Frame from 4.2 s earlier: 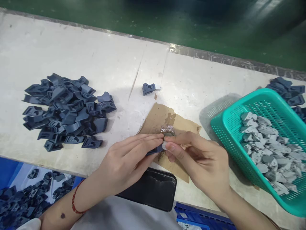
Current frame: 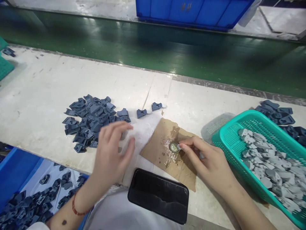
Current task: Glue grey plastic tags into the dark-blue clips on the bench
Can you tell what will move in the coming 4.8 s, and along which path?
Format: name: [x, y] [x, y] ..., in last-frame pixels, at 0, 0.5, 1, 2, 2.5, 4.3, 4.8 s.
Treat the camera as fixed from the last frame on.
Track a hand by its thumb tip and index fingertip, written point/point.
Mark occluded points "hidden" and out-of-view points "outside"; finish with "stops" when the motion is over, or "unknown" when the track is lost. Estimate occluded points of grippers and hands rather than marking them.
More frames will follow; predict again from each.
dark-blue plastic clip: [124, 119] [129, 122] [151, 143] [164, 152] [164, 153] [142, 118] [145, 107]
grey plastic tag: [179, 146] [178, 147] [179, 147] [176, 150] [172, 151] [150, 116] hidden
grey plastic tag: hidden hidden hidden hidden hidden [231, 138] [217, 141]
left hand: [131, 138]/[134, 131] [131, 123]/[131, 120] [162, 146]/[157, 143] [167, 156]/[169, 157] [169, 157]/[167, 162] [147, 122]/[147, 116] [135, 114]/[133, 101]
right hand: [182, 145]/[180, 149] [181, 147]/[179, 151] [182, 147]/[181, 152] [179, 146]/[180, 152] [175, 149]/[175, 155] [234, 144]/[234, 142] unknown

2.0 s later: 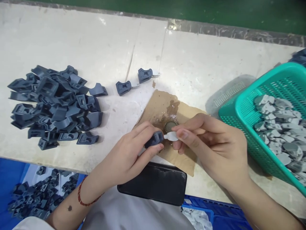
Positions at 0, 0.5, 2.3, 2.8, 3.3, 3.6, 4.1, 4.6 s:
dark-blue plastic clip: [155, 139] [155, 141] [119, 95] [123, 76] stops
grey plastic tag: [171, 136] [166, 137] [133, 91] hidden hidden hidden hidden hidden
dark-blue plastic clip: [98, 90] [98, 90] [98, 90] [98, 90] [97, 93] [101, 106] [138, 132] [140, 133]
grey plastic tag: hidden hidden [241, 110] [227, 115] [200, 125] [188, 124] [161, 126] [161, 126]
left hand: [160, 143]/[163, 144] [162, 143]/[160, 149] [130, 100]/[128, 90] [110, 90]/[105, 69] [101, 95]/[103, 85] [107, 109]/[110, 93] [145, 138]/[142, 126] [142, 138]/[148, 127]
right hand: [176, 129]/[177, 139] [169, 133]/[169, 142] [244, 116]/[244, 114] unknown

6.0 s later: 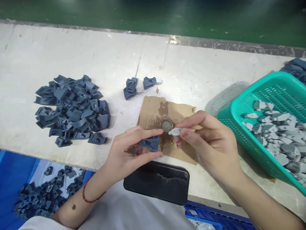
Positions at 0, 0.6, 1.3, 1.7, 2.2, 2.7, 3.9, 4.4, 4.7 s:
dark-blue plastic clip: [151, 143] [153, 140] [154, 146] [154, 148] [155, 147] [156, 144] [129, 103] [126, 74] [126, 74]
grey plastic tag: [175, 132] [173, 138] [172, 142] [166, 144] [164, 145] [167, 136] [134, 91] [135, 70] [135, 70]
grey plastic tag: hidden hidden hidden hidden hidden hidden hidden [245, 120] [234, 122]
left hand: [161, 153]/[164, 134] [155, 144]/[161, 135] [158, 151]/[167, 140] [161, 150]/[164, 151] [161, 150]/[159, 157] [166, 147]/[169, 148] [144, 109]/[138, 94] [116, 100]/[115, 83] [107, 108]/[107, 98]
right hand: [176, 130]/[179, 130] [173, 138]/[175, 135] [171, 138]/[172, 139] [167, 141]/[166, 145] [167, 142]/[166, 148] [159, 163]/[159, 129] [245, 117]/[244, 116] [240, 124]/[240, 123] unknown

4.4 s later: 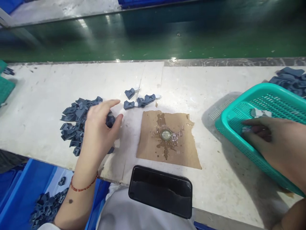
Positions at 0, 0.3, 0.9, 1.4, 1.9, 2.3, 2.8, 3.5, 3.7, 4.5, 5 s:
dark-blue plastic clip: hidden [110, 122] [112, 126] [130, 144] [146, 151] [148, 149] [149, 151] [151, 151] [150, 150] [153, 165] [151, 162]
grey plastic tag: [247, 128] [231, 130] [188, 135] [177, 135] [162, 136] [165, 136] [166, 142] [156, 147] [154, 148] [153, 150] [149, 149]
left hand: [122, 115]/[121, 102] [115, 122]/[115, 114] [115, 125]/[117, 127] [135, 146]/[135, 149] [153, 154]/[152, 148] [153, 151]/[157, 147] [149, 150]/[156, 155] [153, 151]/[158, 155] [153, 149]/[155, 157] [149, 153]/[160, 161] [148, 154]/[154, 160]

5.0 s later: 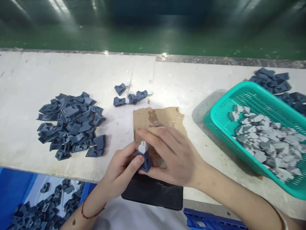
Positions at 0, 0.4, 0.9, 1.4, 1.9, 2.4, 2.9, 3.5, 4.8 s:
dark-blue plastic clip: [145, 161] [124, 124] [154, 85] stops
grey plastic tag: [142, 148] [144, 117] [146, 86] stops
dark-blue plastic clip: hidden hidden hidden hidden [59, 121] [110, 161] [129, 153] [138, 144] [148, 143]
grey plastic tag: hidden hidden hidden [191, 123] [170, 129] [164, 129] [156, 130] [155, 130] [163, 140]
left hand: [141, 153]/[147, 159] [127, 121]/[126, 119] [102, 111]/[104, 101] [86, 118]/[86, 110] [72, 120]/[69, 120] [117, 135]/[123, 161] [137, 150]/[132, 151] [142, 149]/[143, 135] [155, 144]/[148, 142]
right hand: [144, 160]/[140, 136] [235, 110]/[236, 112] [227, 115]/[225, 118] [190, 120]/[195, 121] [168, 123]/[180, 132] [161, 124]/[174, 136] [157, 129]/[170, 140] [157, 129]/[170, 141] [160, 129]/[170, 145]

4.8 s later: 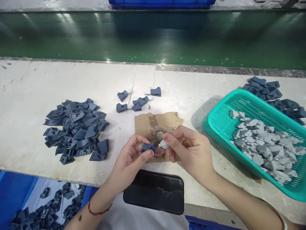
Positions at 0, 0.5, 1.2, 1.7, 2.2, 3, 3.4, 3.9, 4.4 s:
dark-blue plastic clip: [149, 148] [151, 150] [150, 152] hidden hidden [134, 85] stops
grey plastic tag: [164, 144] [161, 146] [159, 150] hidden hidden hidden hidden hidden hidden
dark-blue plastic clip: hidden hidden hidden hidden hidden [78, 120] [58, 117] [129, 143] [141, 146]
grey plastic tag: hidden hidden hidden hidden hidden hidden [228, 129] [223, 119] [184, 128]
left hand: [156, 148]/[149, 146] [157, 150]/[150, 149] [158, 153]/[153, 151] unknown
right hand: [161, 134]/[170, 149] [157, 136]/[168, 152] [158, 140]/[165, 156] unknown

